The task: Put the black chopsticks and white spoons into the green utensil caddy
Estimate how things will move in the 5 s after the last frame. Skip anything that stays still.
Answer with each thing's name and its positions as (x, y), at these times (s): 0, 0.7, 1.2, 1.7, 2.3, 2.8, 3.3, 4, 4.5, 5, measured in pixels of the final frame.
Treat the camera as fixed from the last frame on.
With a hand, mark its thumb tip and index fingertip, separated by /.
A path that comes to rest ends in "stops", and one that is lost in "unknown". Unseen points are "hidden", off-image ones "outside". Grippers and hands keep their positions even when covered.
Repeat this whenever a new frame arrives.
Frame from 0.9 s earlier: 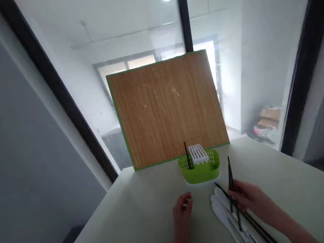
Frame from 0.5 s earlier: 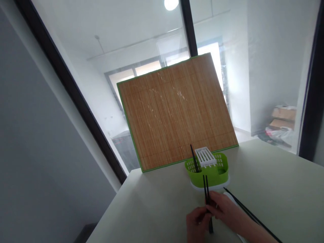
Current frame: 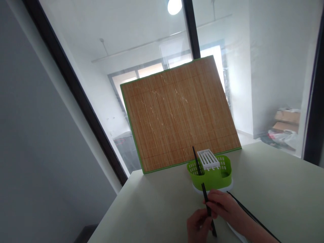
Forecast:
pair of black chopsticks: (209, 209) (195, 188) (191, 157) (195, 161) stops
pair of black chopsticks: (255, 218) (255, 218) (255, 218) (255, 218) (255, 218) (249, 210) (240, 185) (205, 201) (200, 205) (207, 206)
left hand: (211, 218)/(212, 215) (197, 192)/(197, 191) (191, 157)/(189, 158) (197, 164)/(193, 167) (185, 196)/(185, 191) (193, 207)/(193, 200) (196, 206)/(197, 201) (206, 214)/(206, 207) (201, 210)/(203, 207) (205, 204)/(206, 203)
right hand: (207, 203)/(213, 214) (230, 195)/(223, 195) (264, 196)/(259, 192) (253, 198)/(250, 198) (251, 202)/(248, 205) (271, 228)/(260, 221) (246, 197)/(242, 192) (207, 212)/(206, 215) (206, 217)/(205, 221) (209, 219)/(205, 219)

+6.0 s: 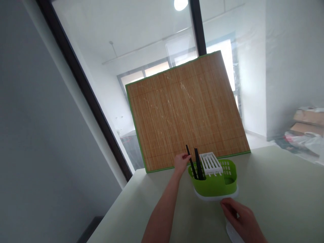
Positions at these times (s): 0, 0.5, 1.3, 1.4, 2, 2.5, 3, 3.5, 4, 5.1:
white plastic spoon: hidden hidden (244, 239) (243, 241) (229, 242) (199, 190) (192, 164) (195, 168) stops
white plastic spoon: (241, 239) (241, 239) (241, 239) (241, 239) (241, 239) (241, 239) (241, 239) (241, 239) (241, 239) (233, 230)
left hand: (190, 155)/(189, 155) (196, 157)/(194, 159) (199, 213)/(200, 208) (198, 213)/(201, 209) (220, 224)/(221, 225) (189, 176)/(189, 177) (185, 156)/(186, 156) (190, 163)/(189, 164) (186, 167)/(183, 164) (220, 213)/(221, 216)
right hand: (223, 209)/(221, 208) (222, 207)/(221, 208) (230, 228)/(227, 219) (231, 231)/(228, 223) (220, 216)/(219, 217) (225, 205)/(222, 204) (227, 203)/(225, 204) (229, 206)/(225, 205) (229, 203)/(227, 205) (227, 203)/(225, 205)

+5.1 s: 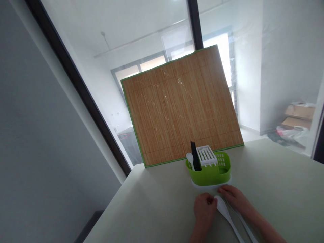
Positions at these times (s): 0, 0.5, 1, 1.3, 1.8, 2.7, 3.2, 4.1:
white plastic spoon: (225, 212) (194, 173) (191, 160) (188, 151) (192, 160) stops
white plastic spoon: (243, 221) (243, 221) (239, 208) (241, 203) (239, 202) (225, 193) (216, 196) (191, 156)
left hand: (215, 199)/(215, 202) (182, 161)/(181, 163) (181, 148)/(181, 149) (178, 143)/(177, 143) (187, 155)/(186, 158) (214, 201)/(215, 199) (208, 197)/(209, 201) (184, 153)/(185, 155)
right hand: (221, 190)/(219, 193) (227, 190)/(226, 189) (228, 194)/(229, 195) (228, 194)/(229, 197) (232, 200)/(232, 200) (217, 197)/(214, 193) (211, 197)/(208, 195) (213, 200)/(216, 208)

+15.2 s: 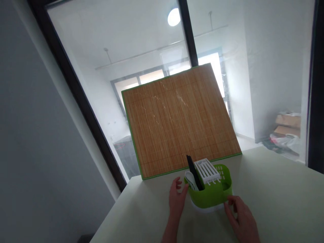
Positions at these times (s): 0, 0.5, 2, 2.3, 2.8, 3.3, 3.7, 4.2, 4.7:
bundle of black chopsticks: (195, 173) (195, 173) (195, 173) (195, 173) (195, 173) (195, 173) (195, 174) (175, 162) (121, 209)
white plastic spoon: (191, 180) (191, 176) (172, 171) outside outside hidden hidden hidden outside
white plastic spoon: (190, 181) (191, 177) (171, 172) outside outside hidden hidden hidden outside
white plastic spoon: (191, 181) (192, 177) (173, 172) outside outside hidden hidden hidden outside
left hand: (186, 185)/(181, 181) (193, 175)/(192, 177) (170, 159)/(167, 161) (147, 223)/(143, 218) (143, 237)/(135, 223) (175, 184)/(170, 177) (195, 160)/(196, 166) (167, 147)/(170, 149) (124, 207)/(125, 212)
right hand: (225, 207)/(227, 202) (220, 211)/(217, 210) (219, 216)/(216, 215) (217, 219)/(214, 217) (217, 221)/(214, 218) (217, 221)/(213, 220) (217, 220)/(213, 220) (217, 222)/(212, 221) (215, 225)/(212, 224)

